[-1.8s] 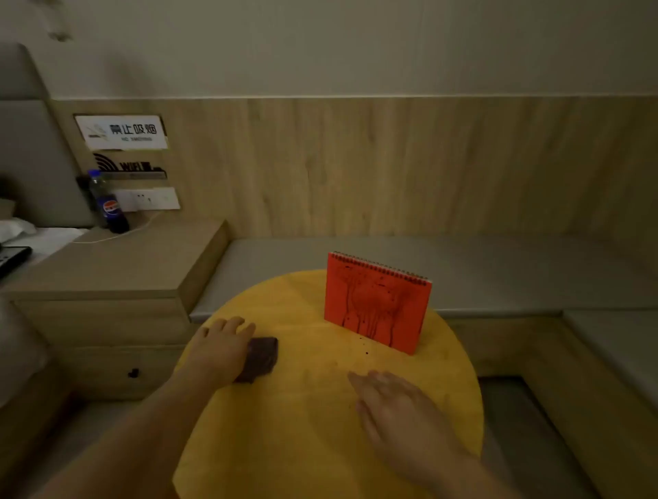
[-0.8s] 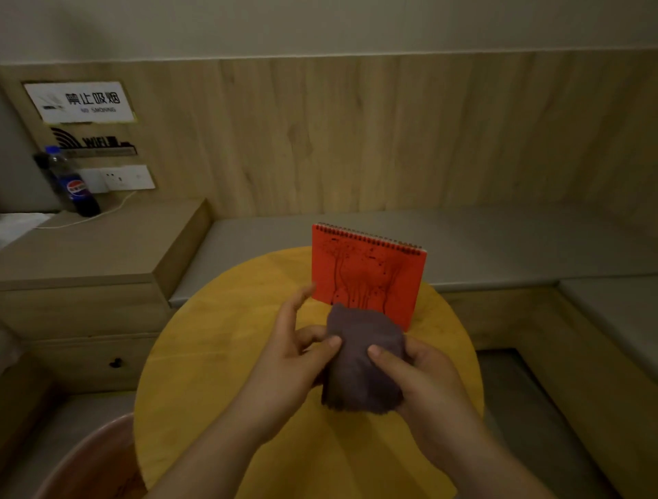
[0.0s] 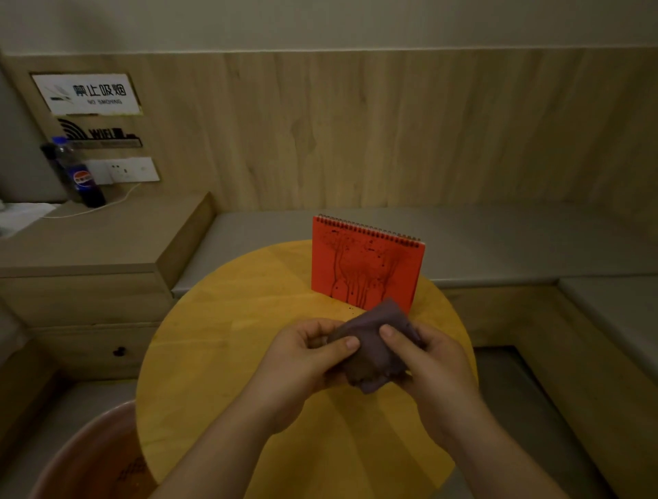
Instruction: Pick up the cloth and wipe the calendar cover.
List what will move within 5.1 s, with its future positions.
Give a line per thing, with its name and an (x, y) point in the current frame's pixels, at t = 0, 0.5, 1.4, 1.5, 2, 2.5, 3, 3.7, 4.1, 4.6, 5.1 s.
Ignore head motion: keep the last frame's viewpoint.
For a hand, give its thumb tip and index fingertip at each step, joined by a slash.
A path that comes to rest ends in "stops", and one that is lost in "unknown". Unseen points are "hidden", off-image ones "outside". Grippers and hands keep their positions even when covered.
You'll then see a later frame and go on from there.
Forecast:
dark purple-gray cloth: (372, 348) (409, 338) (439, 341) (443, 345) (461, 381) (511, 431) outside (549, 397) outside outside (529, 443)
red spiral-bound desk calendar: (366, 266) (366, 266) (359, 261) (355, 260) (354, 309) (307, 371) (320, 481) outside (309, 489) (304, 492) outside
left hand: (356, 341)/(357, 335) (333, 307)/(338, 314) (302, 239)/(315, 250) (294, 238)/(308, 249) (265, 277)/(285, 291) (139, 340)/(184, 352) (70, 440)/(132, 472) (44, 461)/(100, 480) (44, 454)/(113, 471) (50, 457)/(119, 475) (57, 468)/outside
right hand: (385, 329)/(376, 320) (418, 307)/(413, 308) (441, 313)/(446, 304) (447, 318)/(447, 312) (459, 339)/(460, 331) (518, 369)/(503, 362) (593, 384)/(616, 363) (480, 320)/(509, 328) (479, 464)/(513, 455) outside (462, 383)/(486, 358)

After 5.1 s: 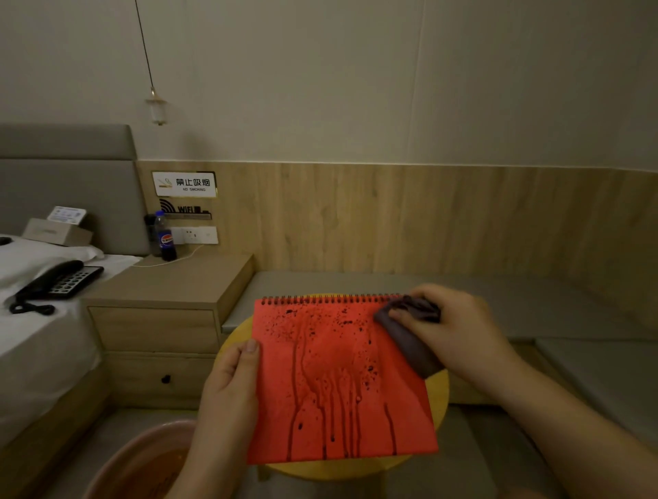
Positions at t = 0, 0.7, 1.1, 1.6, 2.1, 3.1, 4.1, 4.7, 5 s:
dark purple-gray cloth: (410, 333) (396, 328) (398, 375) (400, 419) (399, 400) (392, 327) (385, 435) (381, 400) (375, 365)
red spiral-bound desk calendar: (338, 377) (338, 377) (340, 373) (341, 378) (340, 380) (350, 390) (346, 383) stops
left hand: (254, 341)/(274, 355) (251, 341)/(271, 349) (251, 335)/(273, 339) (254, 343)/(272, 365) (254, 344)/(275, 354) (262, 350)/(280, 364) (260, 344)/(281, 353) (257, 342)/(278, 350) (257, 346)/(279, 357)
right hand: (391, 316)/(402, 312) (375, 313)/(382, 308) (372, 364)/(381, 351) (377, 412)/(381, 393) (378, 389)/(382, 377) (376, 312)/(382, 304) (369, 434)/(360, 421) (373, 394)/(359, 378) (355, 361)/(355, 346)

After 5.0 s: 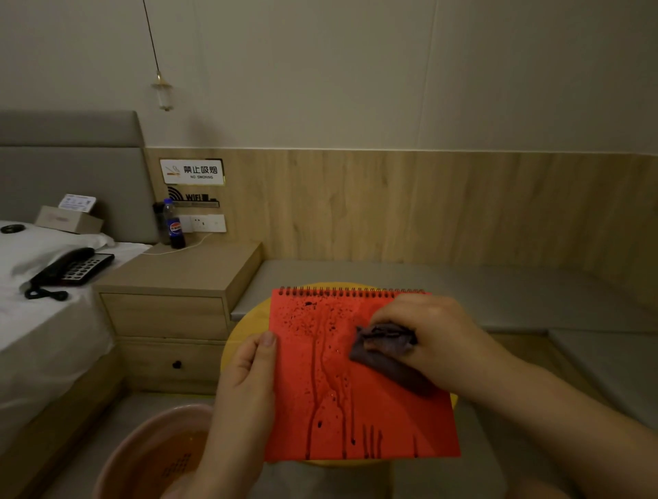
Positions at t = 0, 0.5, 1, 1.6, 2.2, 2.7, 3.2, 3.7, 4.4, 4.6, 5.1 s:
dark purple-gray cloth: (389, 354) (384, 305) (379, 321) (366, 417) (359, 392) (364, 306) (362, 301) (342, 393) (340, 408) (338, 373) (342, 317)
red spiral-bound desk calendar: (357, 372) (357, 375) (354, 371) (352, 366) (350, 368) (357, 373) (359, 371) (357, 372) (355, 374) (359, 377) (366, 385)
right hand: (369, 349)/(368, 334) (368, 293)/(370, 281) (356, 311)/(356, 293) (356, 414)/(338, 399) (350, 387)/(337, 370) (356, 294)/(353, 284) (343, 295)/(341, 278) (331, 394)/(317, 375) (327, 402)/(313, 387) (323, 366)/(313, 350) (334, 301)/(330, 291)

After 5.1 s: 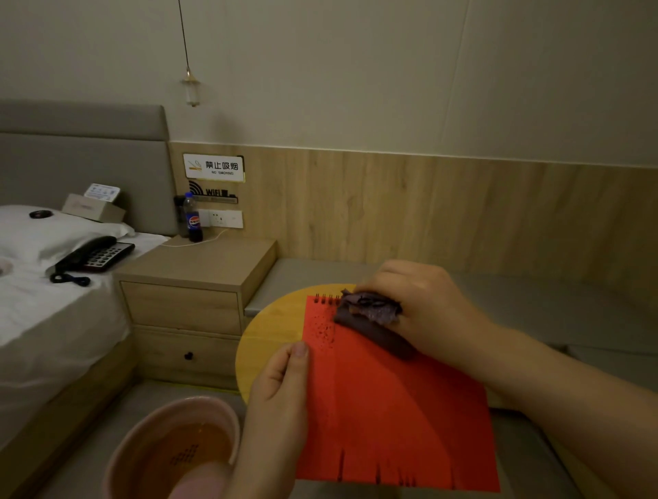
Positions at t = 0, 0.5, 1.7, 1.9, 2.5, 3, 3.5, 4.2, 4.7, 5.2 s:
dark purple-gray cloth: (371, 320) (366, 323) (361, 412) (357, 387) (350, 312) (338, 327) (336, 415) (347, 432) (361, 342) (363, 323)
left hand: (299, 342)/(324, 351) (302, 343)/(326, 358) (298, 341)/(319, 353) (296, 341)/(320, 348) (303, 345)/(325, 345) (296, 346)/(309, 349) (292, 353)/(314, 351) (293, 347)/(307, 347) (293, 344)/(308, 352) (280, 345)/(299, 350)
right hand: (364, 304)/(360, 293) (351, 311)/(345, 298) (348, 403)/(331, 387) (345, 377)/(329, 361) (342, 294)/(335, 285) (327, 315)/(319, 304) (323, 407)/(308, 387) (326, 421)/(321, 402) (356, 327)/(343, 312) (361, 303)/(355, 295)

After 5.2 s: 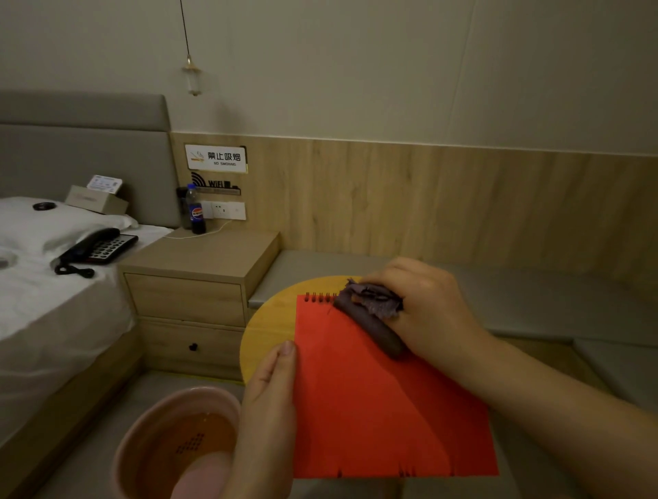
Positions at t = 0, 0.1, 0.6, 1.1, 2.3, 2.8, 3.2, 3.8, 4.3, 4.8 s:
dark purple-gray cloth: (370, 314) (379, 309) (458, 315) (438, 326) (464, 355) (437, 371) (366, 404) (366, 410) (463, 391) (427, 406)
red spiral-bound desk calendar: (388, 385) (386, 380) (372, 373) (373, 374) (370, 373) (371, 367) (371, 359) (363, 357) (353, 348) (362, 349)
left hand: (286, 336)/(305, 342) (284, 336)/(302, 338) (271, 335)/(283, 331) (272, 335)/(281, 330) (273, 335)/(289, 333) (278, 332)/(291, 328) (281, 335)/(305, 332) (273, 335)/(293, 335) (263, 325)/(289, 327) (272, 325)/(287, 322)
right hand: (369, 293)/(362, 286) (372, 289)/(372, 282) (457, 291)/(465, 297) (435, 306)/(443, 309) (462, 333)/(469, 333) (433, 349)/(436, 348) (359, 374)/(362, 378) (360, 384)/(363, 386) (462, 370)/(462, 363) (417, 386)/(421, 374)

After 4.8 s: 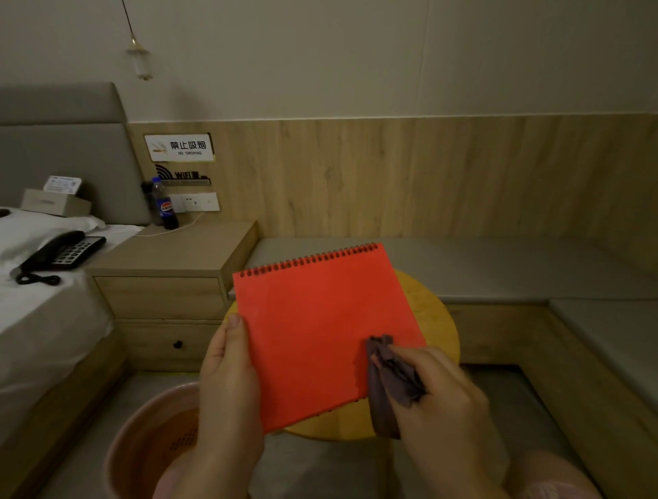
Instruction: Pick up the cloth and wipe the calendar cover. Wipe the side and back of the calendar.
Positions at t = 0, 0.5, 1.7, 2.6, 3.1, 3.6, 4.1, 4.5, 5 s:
dark purple-gray cloth: (391, 383) (292, 437) (447, 389) (459, 358) (475, 319) (449, 316) (401, 330) (443, 313) (437, 307)
red spiral-bound desk calendar: (328, 331) (336, 330) (328, 344) (356, 339) (356, 326) (348, 311) (355, 312) (338, 316) (345, 319)
left hand: (230, 316)/(249, 312) (244, 321)/(269, 328) (238, 330)/(260, 330) (274, 325)/(303, 319) (258, 289)/(291, 295) (249, 267)/(283, 276) (256, 266)/(291, 274) (233, 275)/(265, 281) (243, 279)/(276, 287)
right hand: (380, 364)/(384, 351) (280, 413)/(281, 409) (434, 359)/(439, 352) (437, 322)/(443, 327) (485, 280)/(476, 285) (456, 290)/(463, 283) (394, 307)/(407, 298) (437, 284)/(456, 281) (424, 278)/(437, 281)

